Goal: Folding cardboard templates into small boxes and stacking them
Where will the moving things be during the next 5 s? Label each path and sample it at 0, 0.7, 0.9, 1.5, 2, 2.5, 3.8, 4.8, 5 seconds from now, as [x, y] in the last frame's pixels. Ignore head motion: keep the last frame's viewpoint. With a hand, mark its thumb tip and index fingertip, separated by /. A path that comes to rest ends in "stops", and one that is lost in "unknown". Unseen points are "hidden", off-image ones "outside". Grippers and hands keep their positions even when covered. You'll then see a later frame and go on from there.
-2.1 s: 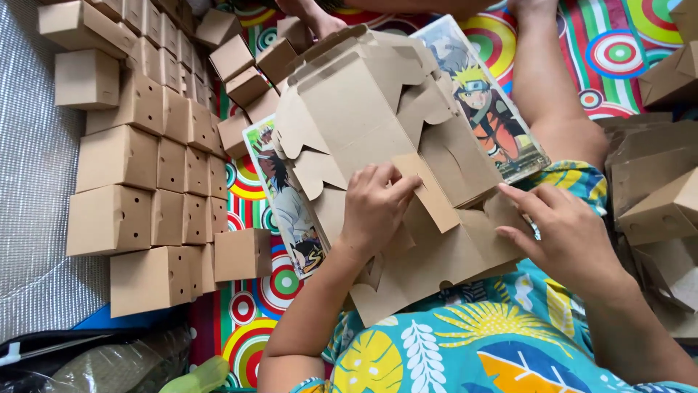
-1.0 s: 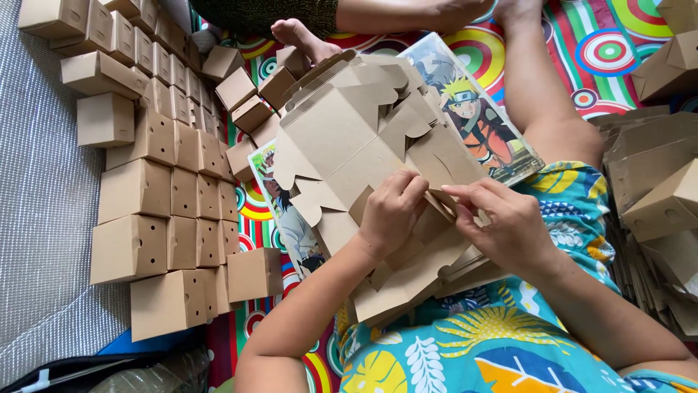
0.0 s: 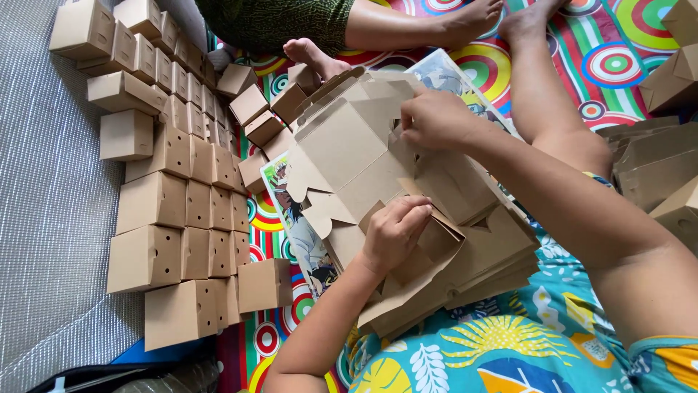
brown cardboard box template: [393, 202] [394, 210] [396, 206] [383, 208] [422, 207] [467, 180] [465, 183] [457, 195] [458, 195]
left hand: [429, 210]/[429, 213] [433, 215]/[434, 208] [410, 233]/[415, 209] [347, 257]/[326, 250] [409, 297]/[370, 248] [463, 236]/[455, 175] [476, 243]/[452, 162] [431, 192]/[445, 159] [431, 189]/[436, 165]
right hand: [403, 138]/[407, 130] [439, 201]/[431, 192] [435, 223]/[427, 189] [410, 347]/[396, 297] [499, 289]/[479, 284] [529, 182]/[549, 133] [485, 189]/[493, 145] [485, 205]/[462, 170] [487, 207]/[465, 172]

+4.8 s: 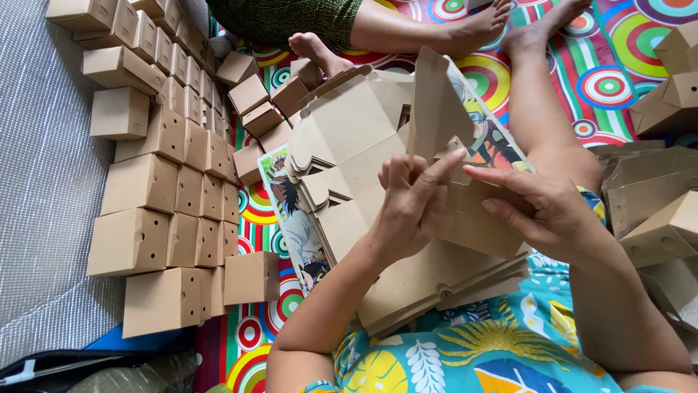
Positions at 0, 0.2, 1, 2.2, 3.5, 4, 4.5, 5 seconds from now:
brown cardboard box template: [464, 191] [466, 190] [480, 201] [417, 216] [445, 274] [445, 275] [444, 282] [428, 265]
left hand: [439, 186]/[456, 154] [440, 183]/[447, 159] [456, 213]/[469, 183] [340, 236]/[353, 210] [469, 380]/[457, 355] [474, 389]/[451, 343] [458, 383]/[439, 324] [438, 337]/[403, 277]
right hand: [489, 203]/[469, 168] [491, 205]/[472, 170] [496, 218]/[479, 187] [470, 221]/[467, 214] [484, 257]/[449, 234] [504, 238]/[470, 247] [493, 276]/[457, 273] [494, 260]/[452, 236]

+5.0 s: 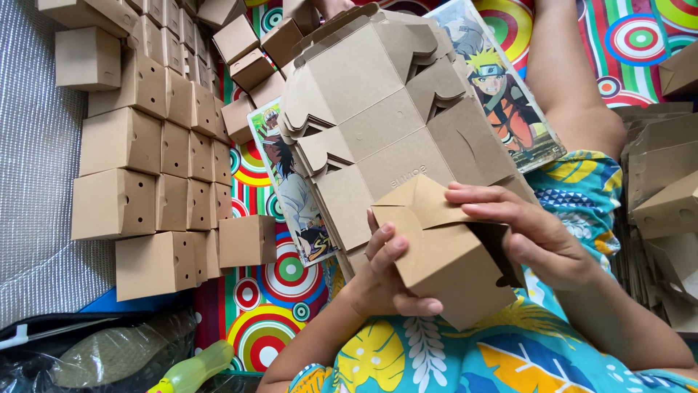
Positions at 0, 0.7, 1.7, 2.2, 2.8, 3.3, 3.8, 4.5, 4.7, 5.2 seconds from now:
brown cardboard box template: [442, 249] [457, 246] [430, 215] [235, 225] [236, 188] [238, 182] stops
brown cardboard box template: [398, 155] [398, 155] [398, 155] [398, 155] [398, 155] [398, 155] [398, 155] [402, 170] [406, 163] [402, 161]
left hand: [441, 313]/[407, 254] [454, 292]/[444, 280] [456, 254]/[458, 260] [284, 257]/[236, 272] [278, 203]/[263, 198] [264, 198]/[257, 189] [346, 241]/[320, 204] [431, 180]/[438, 167] [429, 165]/[431, 167] [447, 165]/[453, 161]
right hand: [514, 242]/[466, 212] [539, 231]/[446, 171] [463, 273]/[476, 192] [480, 235]/[498, 188] [471, 226]/[470, 209] [481, 211]/[479, 199] [479, 187]/[493, 149] [471, 215]/[461, 205] [531, 215]/[554, 165] [488, 182]/[491, 176]

